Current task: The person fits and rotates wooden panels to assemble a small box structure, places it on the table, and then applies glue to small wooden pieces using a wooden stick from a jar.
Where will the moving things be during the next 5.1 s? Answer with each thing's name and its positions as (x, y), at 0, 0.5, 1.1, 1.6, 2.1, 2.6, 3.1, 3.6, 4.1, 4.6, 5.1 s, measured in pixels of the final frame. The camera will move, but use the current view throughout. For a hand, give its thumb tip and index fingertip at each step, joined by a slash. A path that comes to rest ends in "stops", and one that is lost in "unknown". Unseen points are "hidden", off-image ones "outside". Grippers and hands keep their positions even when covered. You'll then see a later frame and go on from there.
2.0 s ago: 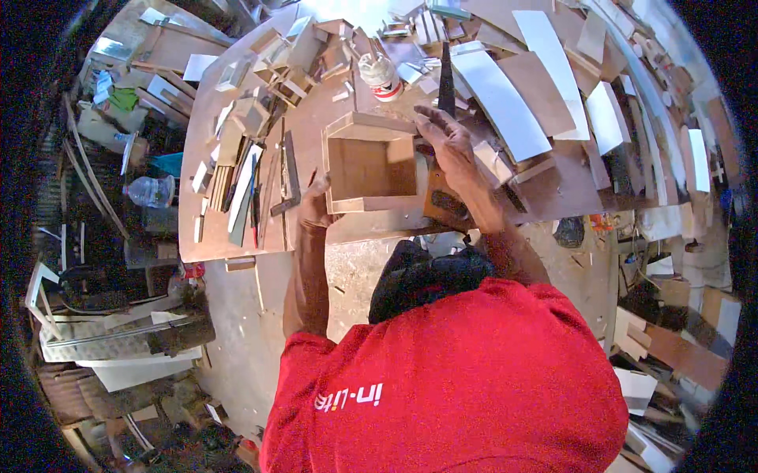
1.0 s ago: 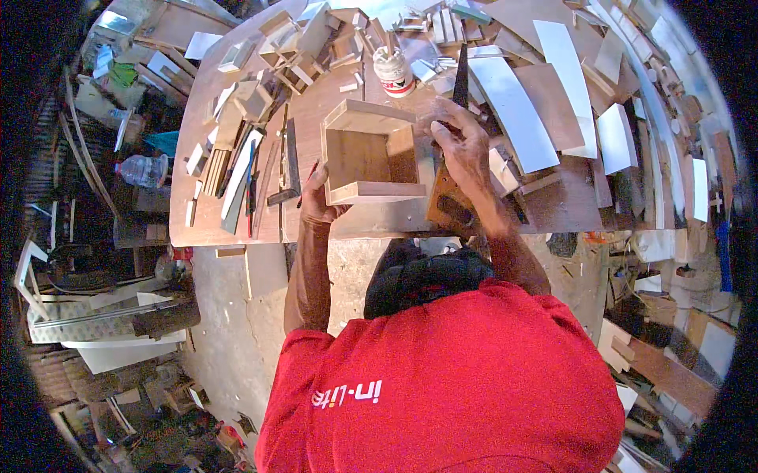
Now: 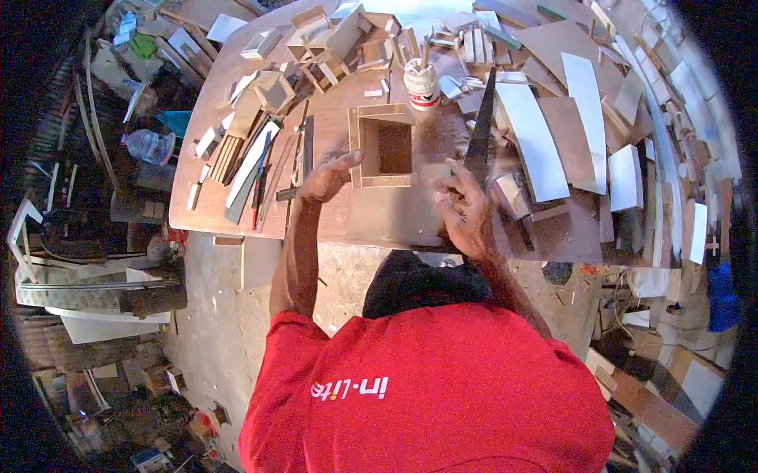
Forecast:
small wooden box with white side panels: (383, 147) (342, 108) stops
left hand: (352, 154)/(358, 133) (335, 131)/(326, 80) (334, 132)/(346, 82) (322, 114)/(316, 88) (313, 131)/(309, 119) (319, 147)/(310, 133) (329, 149)/(315, 134) (338, 142)/(323, 124) (331, 142)/(323, 124) (335, 134)/(321, 121) (335, 141)/(321, 122)
right hand: (441, 197)/(449, 163) (438, 187)/(441, 172) (422, 185)/(426, 174) (398, 145)/(400, 134) (374, 126)/(383, 103) (375, 124)/(383, 100) (375, 111)/(376, 88) (367, 121)/(352, 76) stops

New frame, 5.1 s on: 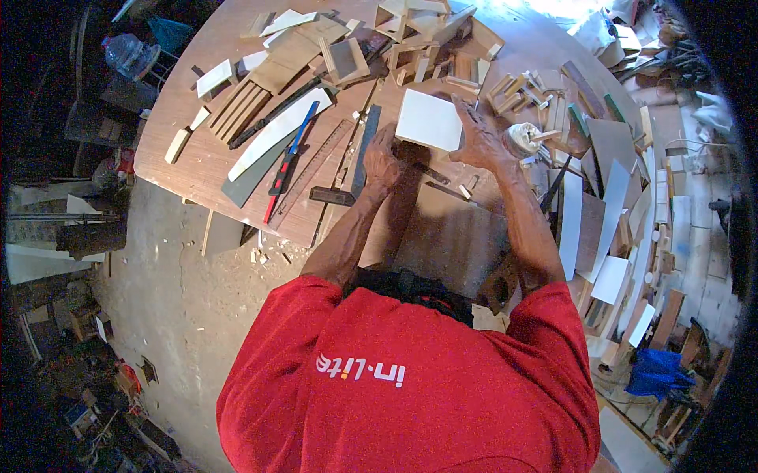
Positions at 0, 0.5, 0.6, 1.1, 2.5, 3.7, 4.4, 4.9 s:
small wooden box with white side panels: (429, 124) (431, 122) (430, 121) (435, 126) (421, 120) (447, 156) (460, 168) (456, 174)
left hand: (402, 151)/(395, 123) (399, 116)/(384, 102) (406, 106)/(390, 92) (420, 117)/(415, 89) (370, 111)/(362, 110) (430, 188)/(441, 114) (439, 217)/(439, 108) (438, 222)/(438, 122)
right hand: (455, 157)/(459, 97) (450, 125)/(471, 96) (447, 128)/(471, 98) (449, 121)/(471, 97) (429, 138)/(435, 85) (458, 184)/(477, 103) (542, 170)/(564, 138) (529, 183)/(527, 167)

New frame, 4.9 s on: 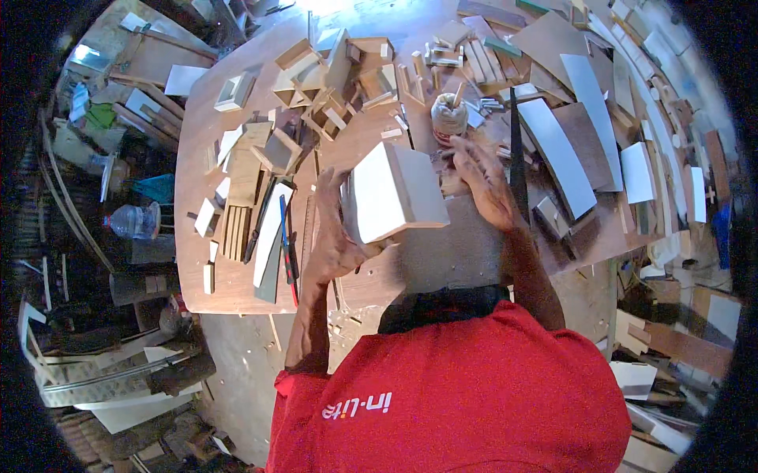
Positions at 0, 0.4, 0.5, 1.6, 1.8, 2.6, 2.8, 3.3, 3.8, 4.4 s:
small wooden box with white side panels: (394, 194) (391, 199) (390, 199) (425, 209) (428, 209) (435, 227) (441, 232) (394, 179) (366, 190) (375, 188)
left hand: (392, 247)/(338, 171) (397, 232)/(351, 203) (398, 232)/(356, 207) (406, 237)/(415, 237) (405, 237)/(416, 237) (420, 256)/(395, 241) (427, 258)/(395, 245) (409, 249)/(348, 190) (330, 229)/(365, 191) (332, 220)/(389, 184)
right hand: (457, 157)/(454, 140) (475, 164)/(457, 156) (480, 162)/(461, 153) (484, 135)/(440, 140) (485, 136)/(441, 140) (500, 152)/(457, 157) (496, 160)/(456, 163) (488, 163)/(451, 150) (447, 217)/(448, 144) (444, 230)/(447, 155)

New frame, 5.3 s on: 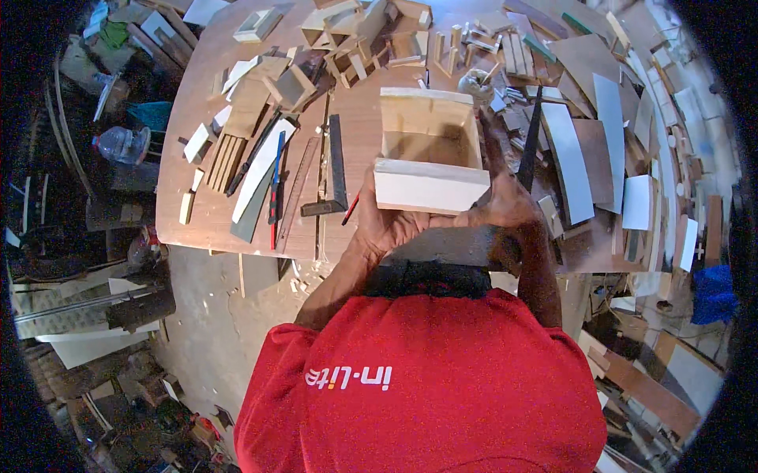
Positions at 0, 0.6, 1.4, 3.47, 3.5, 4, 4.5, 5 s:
small wooden box with white side panels: (431, 151) (410, 155) (415, 155) (412, 161) (412, 161) (413, 163) (415, 178) (415, 177)
right hand: (451, 223)/(477, 121) (448, 232)/(493, 114) (445, 228)/(492, 111) (449, 230)/(513, 114) (449, 230)/(513, 114) (447, 229)/(515, 115) (446, 250)/(509, 124) (444, 259)/(508, 128)

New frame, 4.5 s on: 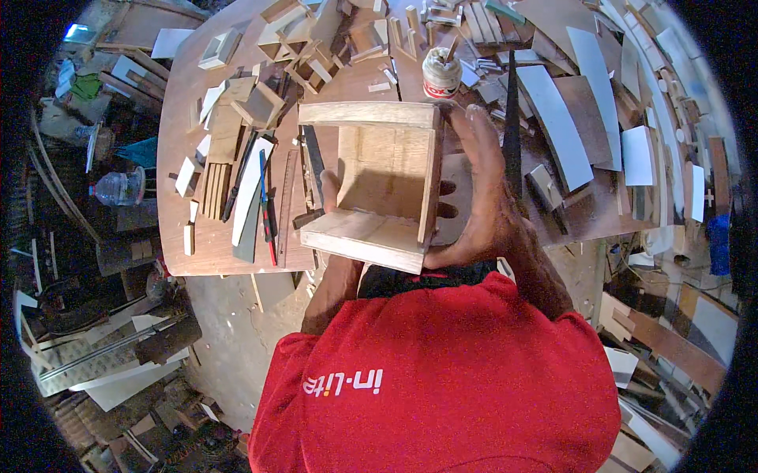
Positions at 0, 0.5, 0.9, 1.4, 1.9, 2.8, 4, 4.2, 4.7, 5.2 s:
small wooden box with white side panels: (373, 183) (372, 183) (402, 153) (435, 136) (426, 136) (426, 130) (391, 154) (385, 157) stops
right hand: (423, 249)/(463, 104) (422, 258)/(461, 109) (424, 246)/(498, 86) (476, 191)/(492, 116) (466, 185)/(482, 116) (458, 190)/(512, 70) (425, 220)/(467, 93) (422, 224)/(454, 97) (419, 230)/(439, 111) (420, 225)/(435, 113)

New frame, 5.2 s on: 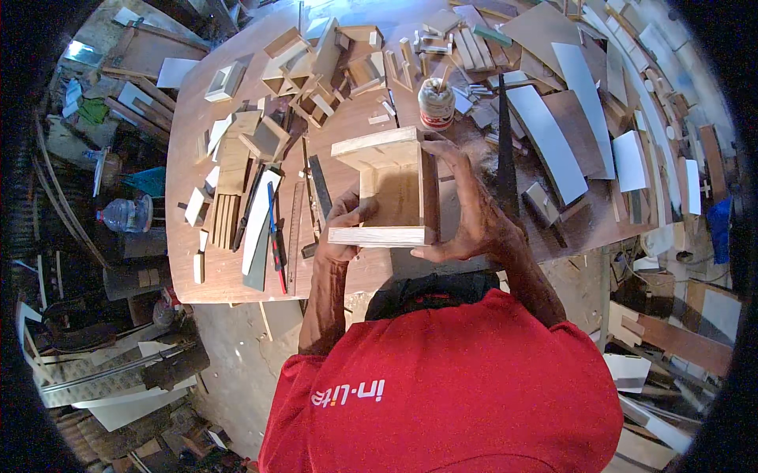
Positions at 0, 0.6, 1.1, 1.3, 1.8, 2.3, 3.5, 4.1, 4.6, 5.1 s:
small wooden box with white side panels: (385, 187) (381, 184) (346, 164) (345, 155) (346, 146) stops
hand saw with wooden handle: (507, 166) (507, 166) (507, 166) (507, 166) (507, 166) (507, 166) (507, 166) (503, 173) (515, 174) (588, 156)
left hand: (365, 208)/(380, 185) (366, 203)/(372, 184) (338, 191)/(345, 178) (345, 180)/(347, 168) (357, 166)/(363, 159) (363, 162)/(361, 158) (350, 172)/(358, 167) (456, 202)/(452, 198) (468, 216)/(464, 215) (508, 214)/(497, 198)
right hand: (423, 247)/(432, 144) (422, 243)/(436, 137) (443, 200)/(446, 203) (439, 201)/(454, 212) (442, 209)/(442, 213) (441, 212)/(441, 214) (477, 234)/(471, 234) (492, 263)/(499, 241) (523, 251)/(530, 231) (582, 224)/(591, 205)

